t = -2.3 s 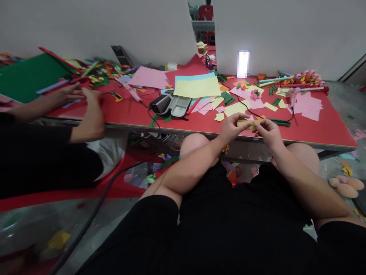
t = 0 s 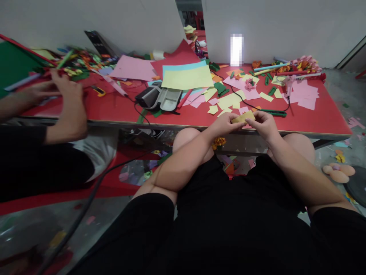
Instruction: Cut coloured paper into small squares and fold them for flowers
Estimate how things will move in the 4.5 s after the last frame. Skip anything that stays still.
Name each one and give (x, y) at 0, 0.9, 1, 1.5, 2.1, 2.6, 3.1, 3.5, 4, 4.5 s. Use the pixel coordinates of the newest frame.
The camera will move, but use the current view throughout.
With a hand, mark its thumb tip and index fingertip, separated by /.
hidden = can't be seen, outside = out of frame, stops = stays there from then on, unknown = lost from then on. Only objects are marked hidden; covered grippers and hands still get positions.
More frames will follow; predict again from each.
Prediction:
left hand: (250, 125)/(241, 129) (249, 119)/(236, 120) (249, 119)/(235, 119) (240, 103)/(242, 113) (245, 113)/(243, 108) (244, 114)/(244, 106) (244, 118)/(243, 115) (243, 119)/(241, 117) (244, 119)/(241, 117) unknown
right hand: (241, 119)/(249, 120) (248, 116)/(255, 116) (248, 116)/(256, 116) (248, 117)/(253, 115) (241, 122)/(247, 118) (247, 116)/(249, 116) (248, 118)/(250, 115) (244, 118)/(250, 116) (247, 116)/(252, 114) (247, 115)/(253, 114)

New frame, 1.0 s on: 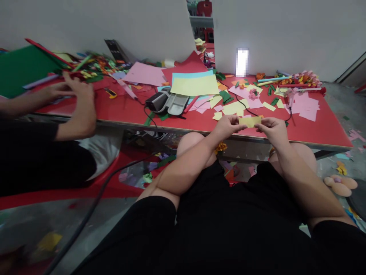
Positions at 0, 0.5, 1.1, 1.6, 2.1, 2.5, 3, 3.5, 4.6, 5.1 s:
left hand: (253, 127)/(239, 127) (244, 112)/(245, 121) (249, 122)/(247, 116) (248, 122)/(248, 114) (248, 126)/(246, 123) stops
right hand: (252, 124)/(259, 124) (251, 125)/(256, 124) (245, 129)/(250, 126) (251, 125)/(252, 124) (251, 126)/(253, 124) (248, 126)/(253, 125) (250, 124)/(255, 122) stops

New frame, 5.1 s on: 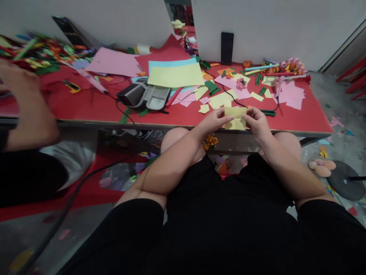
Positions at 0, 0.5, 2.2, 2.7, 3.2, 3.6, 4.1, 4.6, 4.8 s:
small yellow paper piece: (235, 112) (229, 94) (226, 96) (230, 99) (236, 105) (237, 101) (239, 99) (236, 104) (235, 104)
left hand: (237, 121)/(234, 117) (232, 102)/(229, 100) (227, 91)/(230, 98) (231, 96)/(232, 100) (239, 98)/(239, 107) (236, 98)/(234, 104) (235, 102)/(231, 107) (206, 100)/(206, 92) (210, 96)/(210, 86)
right hand: (237, 115)/(244, 115) (231, 98)/(240, 96) (230, 53)/(231, 56) (230, 70)/(230, 70) (234, 105)/(235, 101) (236, 99)/(239, 100) (234, 102)/(238, 103) (231, 103)/(236, 104) (230, 103)/(235, 105)

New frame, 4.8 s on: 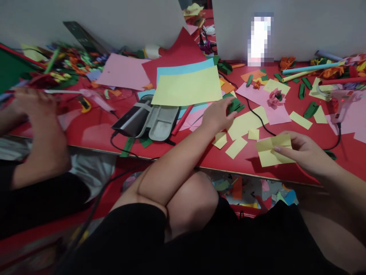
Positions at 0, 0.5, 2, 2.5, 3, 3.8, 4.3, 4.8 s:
small yellow paper piece: (275, 150) (275, 151) (297, 141) (279, 138) (277, 156) (272, 164) stops
green utility knife: (330, 155) (330, 155) hidden hidden hidden (330, 155) (285, 166) (285, 165)
left hand: (231, 114)/(233, 100) (232, 114)/(236, 110) (220, 105)/(223, 94) (277, 134)/(275, 128) (270, 152)/(276, 136) (265, 167)/(264, 161) stops
right hand: (268, 153)/(273, 147) (266, 152)/(271, 147) (289, 143)/(296, 133) (273, 141)/(286, 131) (291, 155)/(290, 143) (333, 165)/(331, 150) (302, 166)/(289, 162) (303, 167)/(291, 164)

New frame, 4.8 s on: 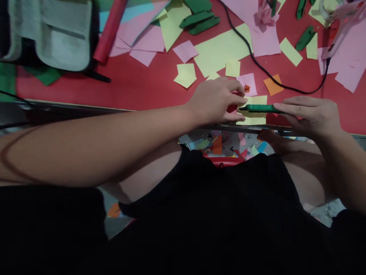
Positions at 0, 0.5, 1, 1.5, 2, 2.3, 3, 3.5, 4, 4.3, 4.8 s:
small yellow paper piece: (252, 111) (252, 110) (250, 111) (250, 118) (245, 115) (253, 104) (276, 82) (264, 106) (270, 122) (265, 126) (267, 104)
green utility knife: (265, 108) (271, 109) (285, 110) (310, 105) (315, 106) stops
left hand: (241, 115)/(241, 106) (241, 115)/(241, 106) (240, 115)/(239, 107) (239, 114)/(242, 102) (242, 110)/(249, 94) (244, 102)/(240, 100) (286, 78)/(272, 85) (288, 86)/(254, 103) (282, 125)/(274, 98) (283, 113)/(262, 100) (273, 80)/(248, 88)
right hand: (282, 110)/(271, 107) (290, 110)/(279, 109) (301, 111)/(294, 107) (316, 111)/(313, 102) (250, 122)/(252, 116) (249, 111)/(262, 114) (263, 82)/(266, 93) (269, 81)/(275, 80) (287, 114)/(284, 99) (298, 117)/(278, 102) (255, 118)/(269, 94)

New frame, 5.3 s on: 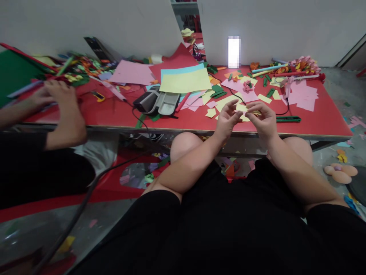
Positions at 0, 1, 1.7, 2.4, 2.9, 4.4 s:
left hand: (245, 110)/(239, 103) (243, 106)/(237, 110) (244, 109)/(240, 112) (246, 110)/(240, 114) (249, 110)/(241, 109) (240, 105)/(239, 104)
right hand: (243, 113)/(247, 113) (244, 110)/(249, 107) (247, 109)/(251, 108) (248, 109)/(253, 108) (247, 109)/(256, 101) (243, 111)/(249, 108)

